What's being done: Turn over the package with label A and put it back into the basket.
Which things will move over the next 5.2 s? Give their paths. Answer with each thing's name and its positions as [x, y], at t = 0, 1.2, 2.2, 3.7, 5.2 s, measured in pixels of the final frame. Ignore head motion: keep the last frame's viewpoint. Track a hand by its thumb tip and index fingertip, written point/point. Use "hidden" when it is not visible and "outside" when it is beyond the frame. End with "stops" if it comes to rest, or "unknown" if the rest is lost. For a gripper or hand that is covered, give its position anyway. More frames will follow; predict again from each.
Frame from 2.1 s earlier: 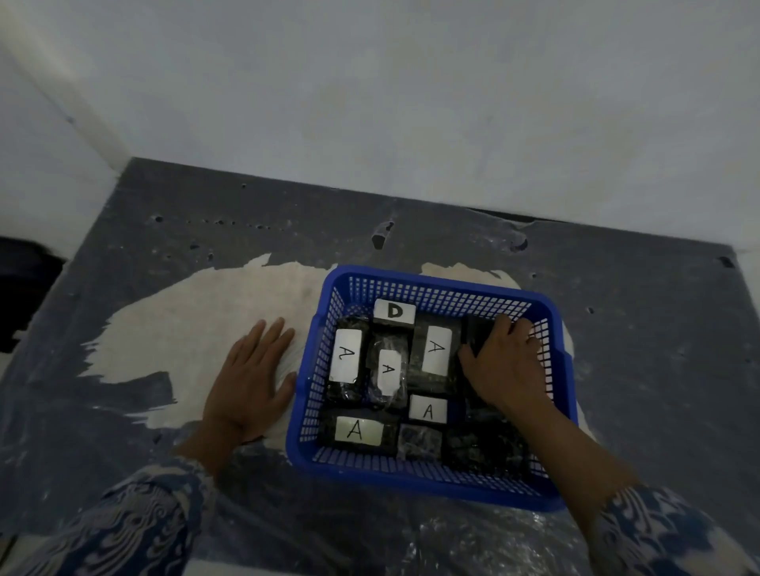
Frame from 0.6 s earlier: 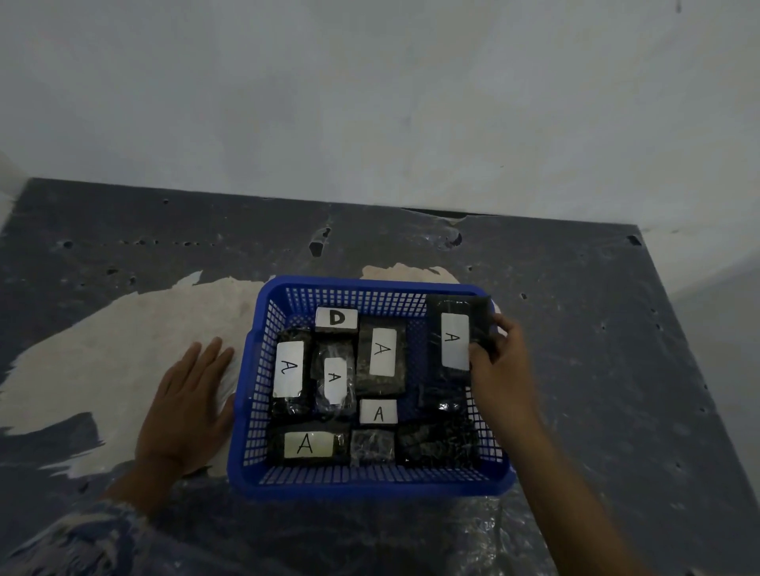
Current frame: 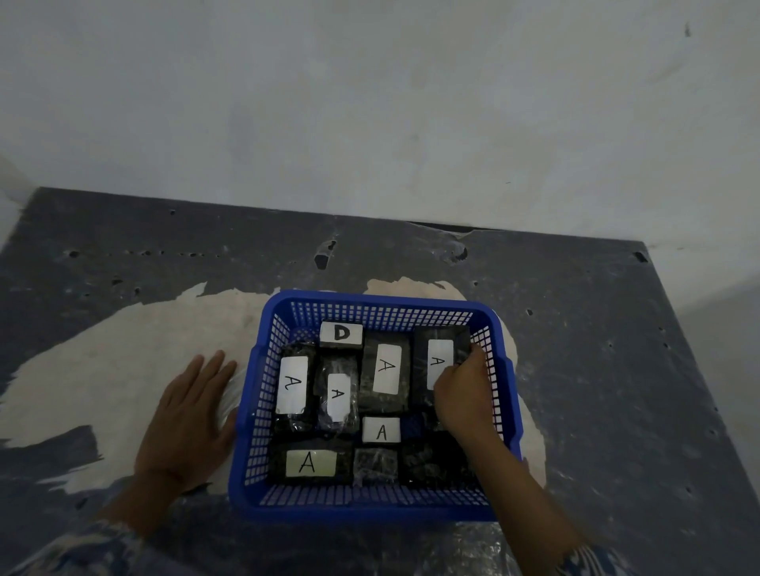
small black package labeled A: [443, 421] [443, 421] [460, 422] [435, 423] [431, 428]
right hand: [452, 364]/[461, 349] [454, 360]/[436, 331] [454, 402]/[461, 400] [453, 415]/[448, 410] [432, 487]/[421, 448]

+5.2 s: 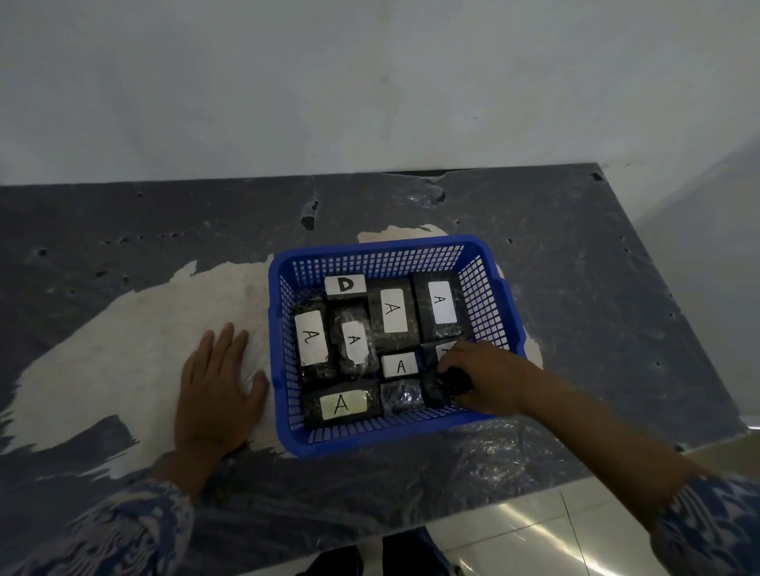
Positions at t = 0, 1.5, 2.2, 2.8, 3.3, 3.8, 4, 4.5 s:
rounded black package labeled A: [451, 385] [498, 400] [502, 394] [463, 379] [460, 380] [448, 386] stops
right hand: [455, 399]/[439, 371] [506, 357]/[449, 354] [491, 407]/[486, 374] [468, 353]/[463, 354] [475, 365]/[475, 356] [463, 381]/[465, 367] [451, 355]/[441, 336] [438, 364]/[424, 340]

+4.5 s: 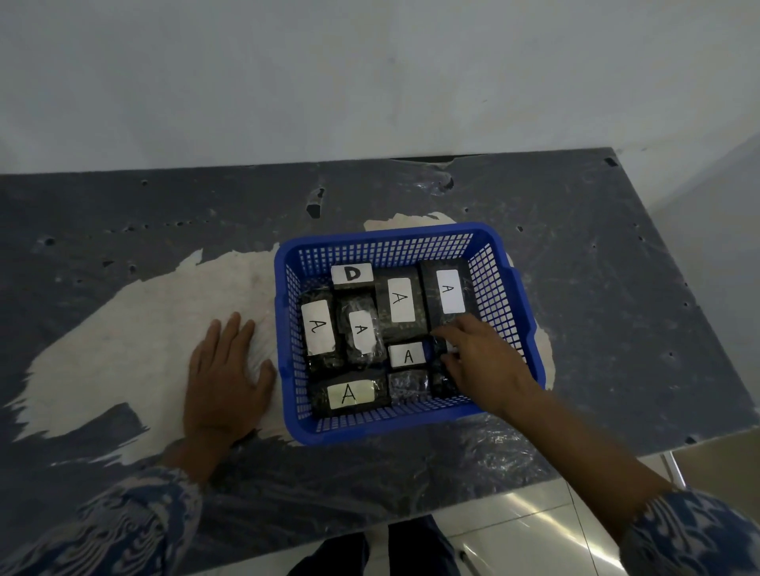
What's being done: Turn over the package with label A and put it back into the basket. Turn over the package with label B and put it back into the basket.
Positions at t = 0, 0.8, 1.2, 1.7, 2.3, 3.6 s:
small wrapped package labeled B: [408, 384] [407, 383] [447, 346] [427, 360] [415, 385] [408, 390]
right hand: [446, 354]/[432, 330] [413, 383]/[406, 364] [459, 348]/[445, 332] [429, 373]/[441, 362] [419, 376]/[422, 359] [470, 350]/[470, 359]

